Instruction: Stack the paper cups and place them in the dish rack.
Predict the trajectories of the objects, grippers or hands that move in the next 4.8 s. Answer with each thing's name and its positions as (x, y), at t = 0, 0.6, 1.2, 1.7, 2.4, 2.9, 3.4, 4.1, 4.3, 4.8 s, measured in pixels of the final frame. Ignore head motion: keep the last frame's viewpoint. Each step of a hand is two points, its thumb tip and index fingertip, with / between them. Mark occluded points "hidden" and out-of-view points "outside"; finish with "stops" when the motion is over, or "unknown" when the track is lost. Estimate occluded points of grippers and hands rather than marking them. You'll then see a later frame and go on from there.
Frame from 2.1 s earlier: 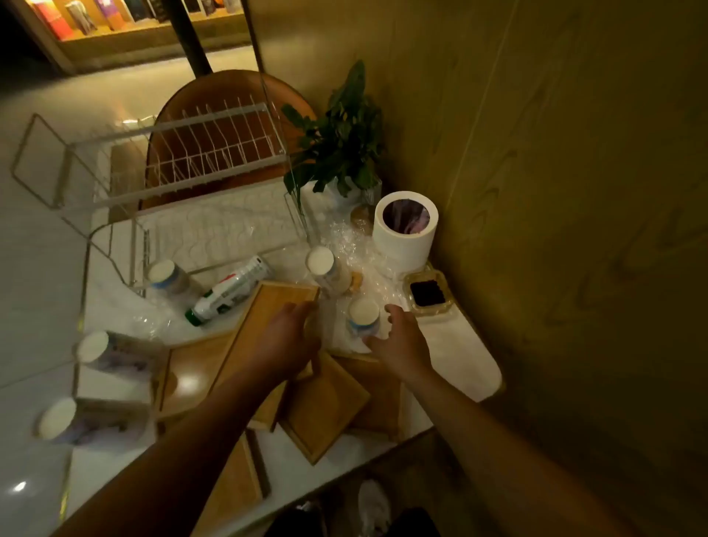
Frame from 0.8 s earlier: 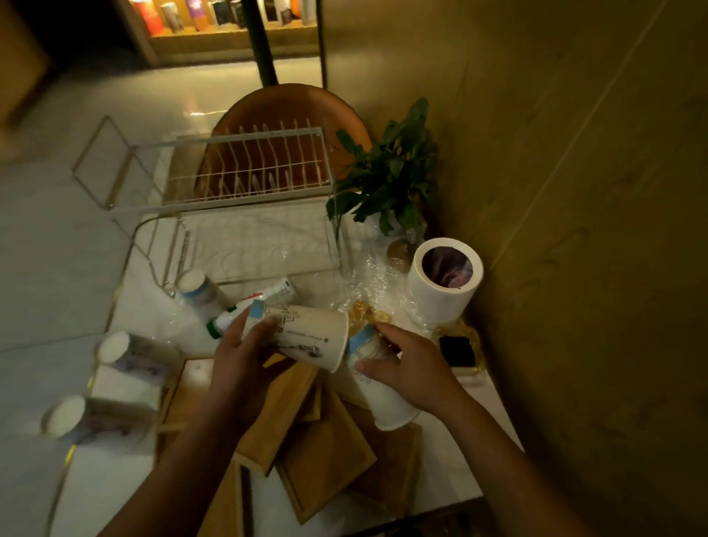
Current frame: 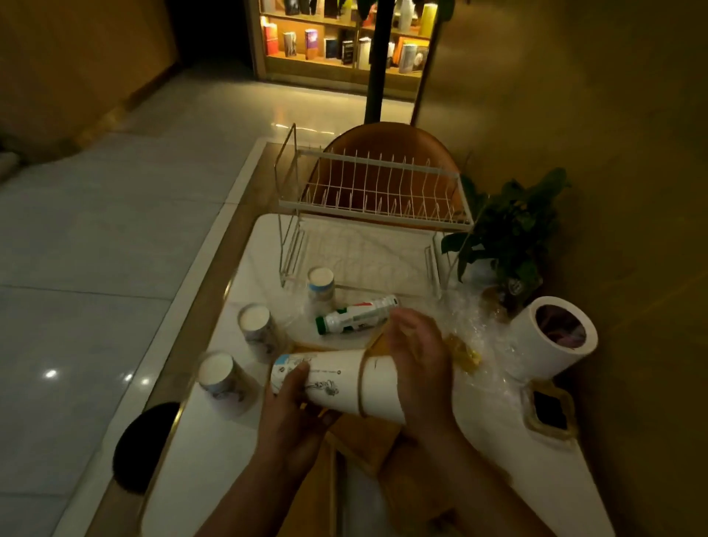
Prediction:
white paper cup with blue base: (319, 379) (243, 323) (99, 346) (88, 378) (81, 400) (61, 415) (69, 416) (99, 390) (125, 379) (175, 354)
white paper cup with blue base: (321, 290) (321, 290) (307, 283) (249, 306) (260, 308) (214, 360) (225, 372) (263, 342) (297, 340) (283, 365)
left hand: (305, 364)/(304, 360) (223, 317)/(234, 306) (76, 348)/(79, 343) (65, 381)/(74, 373) (65, 399)/(64, 396) (42, 414)/(47, 408) (49, 413)/(52, 414) (85, 386)/(95, 383) (106, 374)/(120, 370) (161, 347)/(167, 348)
right hand: (379, 328)/(377, 316) (335, 296)/(344, 284) (297, 282)/(316, 252) (236, 310)/(241, 267) (249, 312)/(269, 280) (198, 373)/(209, 328) (201, 400)/(220, 337) (244, 338)/(259, 317) (295, 326)/(290, 327) (269, 375)/(271, 332)

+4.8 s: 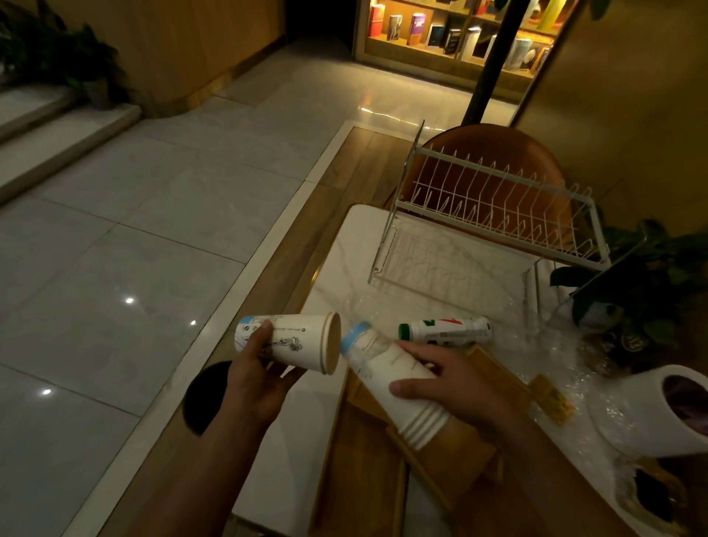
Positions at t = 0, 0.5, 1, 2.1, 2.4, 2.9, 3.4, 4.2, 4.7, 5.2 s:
white paper cup with blue base: (288, 340) (315, 340) (352, 350) (401, 322) (410, 313) (414, 271) (464, 187) (449, 183) stops
white paper cup with blue base: (389, 379) (384, 338) hidden hidden hidden hidden hidden hidden hidden hidden
left hand: (276, 329)/(274, 328) (306, 330)/(310, 333) (322, 341)/(337, 335) (351, 328)/(351, 318) (342, 330)/(333, 306) stops
right hand: (388, 392)/(386, 343) (390, 329)/(402, 290) (397, 360)/(423, 303) (390, 314)/(421, 287) (397, 304)/(424, 273) (395, 268)/(420, 223) (442, 210)/(458, 147) (439, 205)/(441, 159) (446, 198)/(450, 163) (447, 197)/(451, 162)

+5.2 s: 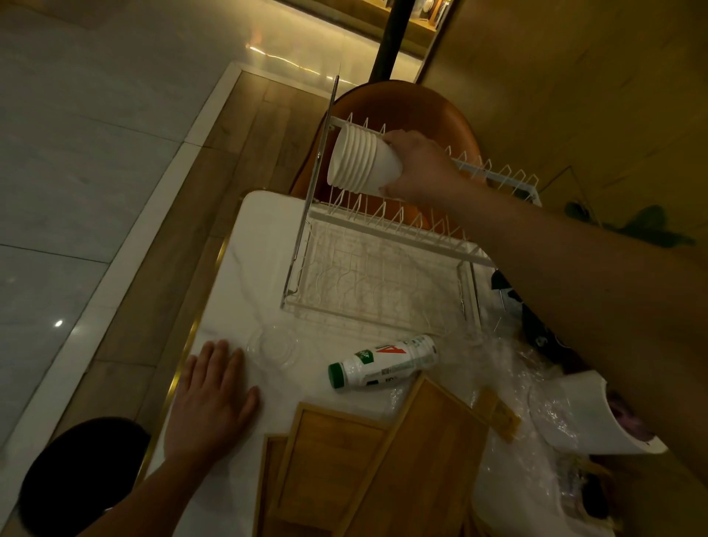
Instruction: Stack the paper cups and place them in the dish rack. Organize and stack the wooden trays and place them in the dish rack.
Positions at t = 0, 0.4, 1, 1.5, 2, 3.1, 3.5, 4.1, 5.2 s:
white paper cup with blue base: (382, 165) (382, 167) (407, 185) stops
rectangular wooden tray: (418, 465) (418, 465) (418, 465) (418, 465) (418, 465) (432, 519) (438, 514) (494, 513) (516, 521)
rectangular wooden tray: (285, 520) (285, 520) (285, 520) outside outside outside outside (351, 517) (363, 487)
rectangular wooden tray: (330, 465) (330, 465) (330, 465) (330, 465) (330, 465) (382, 477) (394, 471) (482, 457) outside
left hand: (257, 388)/(237, 356) (256, 387)/(235, 353) (247, 434)/(231, 403) (315, 519)/(290, 504) outside outside outside outside/(351, 534) outside/(361, 520)
right hand: (380, 193)/(382, 142) (379, 184)/(390, 132) (496, 443)/(497, 418) outside outside outside/(488, 535) outside/(477, 516) outside/(520, 522) outside

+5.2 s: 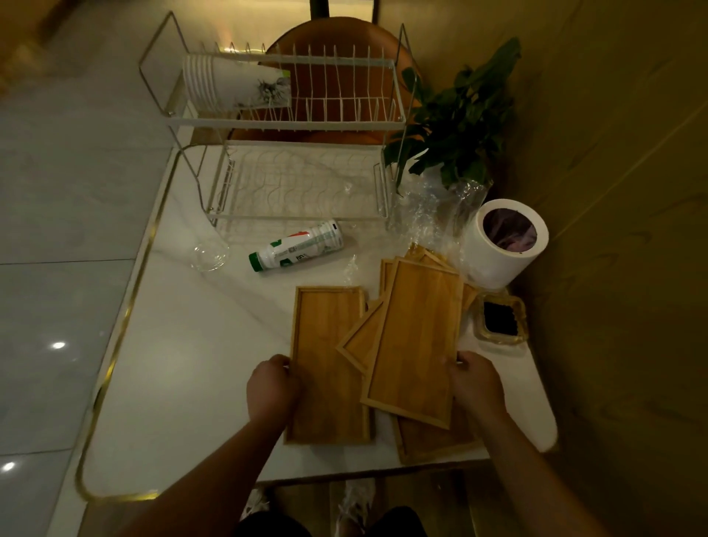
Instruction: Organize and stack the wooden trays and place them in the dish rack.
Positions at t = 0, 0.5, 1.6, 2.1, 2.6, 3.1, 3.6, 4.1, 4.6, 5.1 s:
rectangular wooden tray: (415, 341) (327, 347) (223, 372) (221, 372) (217, 375) (214, 372) (212, 365) stops
rectangular wooden tray: (329, 365) (247, 376) (177, 426) hidden hidden hidden hidden hidden hidden hidden
rectangular wooden tray: (363, 338) (363, 338) (363, 338) (363, 338) (363, 338) (363, 338) (363, 338) (393, 328) (386, 327) (306, 341)
left hand: (287, 369)/(286, 358) (202, 386)/(202, 375) (175, 345)/(193, 333) (183, 356)/(193, 347) (183, 359)/(187, 349) (191, 359)/(187, 343) (249, 380)/(247, 340) (256, 389)/(253, 343) (283, 358)/(273, 327) (291, 332)/(298, 315)
right hand: (443, 353)/(444, 357) (352, 353)/(358, 347) (265, 364)/(267, 367) (265, 373)/(268, 370) (267, 374)/(268, 372) (269, 371)/(271, 370) (389, 372)/(391, 375) (407, 361)/(419, 366) (403, 351)/(402, 360) (345, 365)/(353, 356)

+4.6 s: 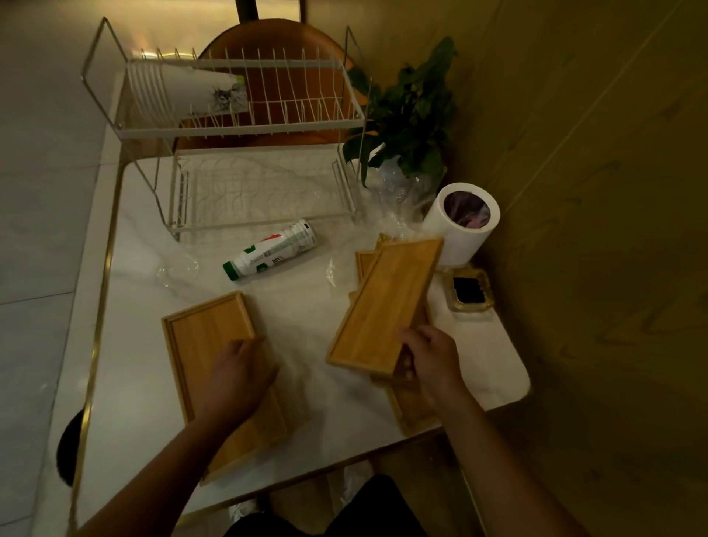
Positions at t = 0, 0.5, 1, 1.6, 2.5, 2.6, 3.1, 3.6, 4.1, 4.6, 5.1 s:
rectangular wooden tray: (386, 307) (309, 333) (296, 351) (298, 352) (259, 304) (258, 305) (257, 311) (253, 299) hidden hidden hidden
rectangular wooden tray: (368, 266) (368, 266) (397, 316) (386, 303) (310, 324) (311, 325) (317, 339) (317, 337) (310, 344) (295, 353) (235, 376)
left hand: (281, 358)/(265, 331) (287, 330)/(290, 314) (264, 339)/(272, 324) (269, 337)/(274, 322) (273, 312)/(291, 307) (291, 316)/(286, 302) (289, 335)/(282, 311) (296, 337)/(285, 313) (290, 339)/(279, 318) (265, 354)/(257, 333) (179, 384)/(195, 373)
right hand: (396, 330)/(396, 338) (346, 352)/(350, 343) (433, 336)/(434, 338) (390, 327)/(392, 306) (297, 366)/(293, 346) (295, 367)/(290, 352) (354, 324)/(371, 301) (354, 339)/(357, 328) (346, 342)/(351, 324) (325, 340)/(317, 337) (264, 353)/(257, 355)

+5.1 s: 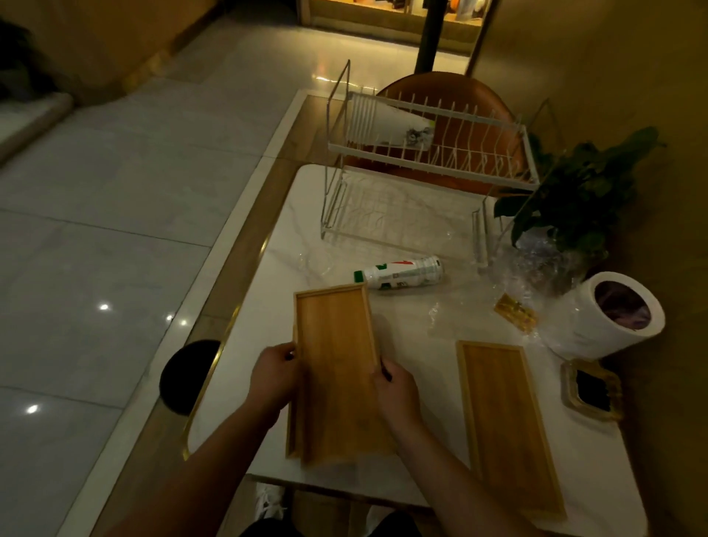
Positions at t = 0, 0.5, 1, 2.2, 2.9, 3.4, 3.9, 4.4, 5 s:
rectangular wooden tray: (342, 374) (341, 373) (330, 367) (330, 366) (326, 366) (331, 360) stops
rectangular wooden tray: (508, 426) (508, 426) (508, 426) (508, 426) (508, 426) (508, 426) (500, 425) (505, 426) (504, 388)
left hand: (302, 362)/(316, 358) (310, 360)/(286, 351) (304, 357)/(293, 348) (305, 362)/(294, 345) (301, 370)/(296, 352) (306, 364)/(298, 344) (343, 380)/(340, 353) (350, 384)/(340, 355) (432, 379)/(429, 347)
right hand: (375, 366)/(366, 364) (375, 373)/(374, 361) (362, 365)/(361, 354) (365, 366)/(372, 354) (359, 383)/(370, 370) (365, 376)/(363, 365) (536, 443)/(546, 442) (551, 446)/(554, 444) (509, 407)/(521, 384)

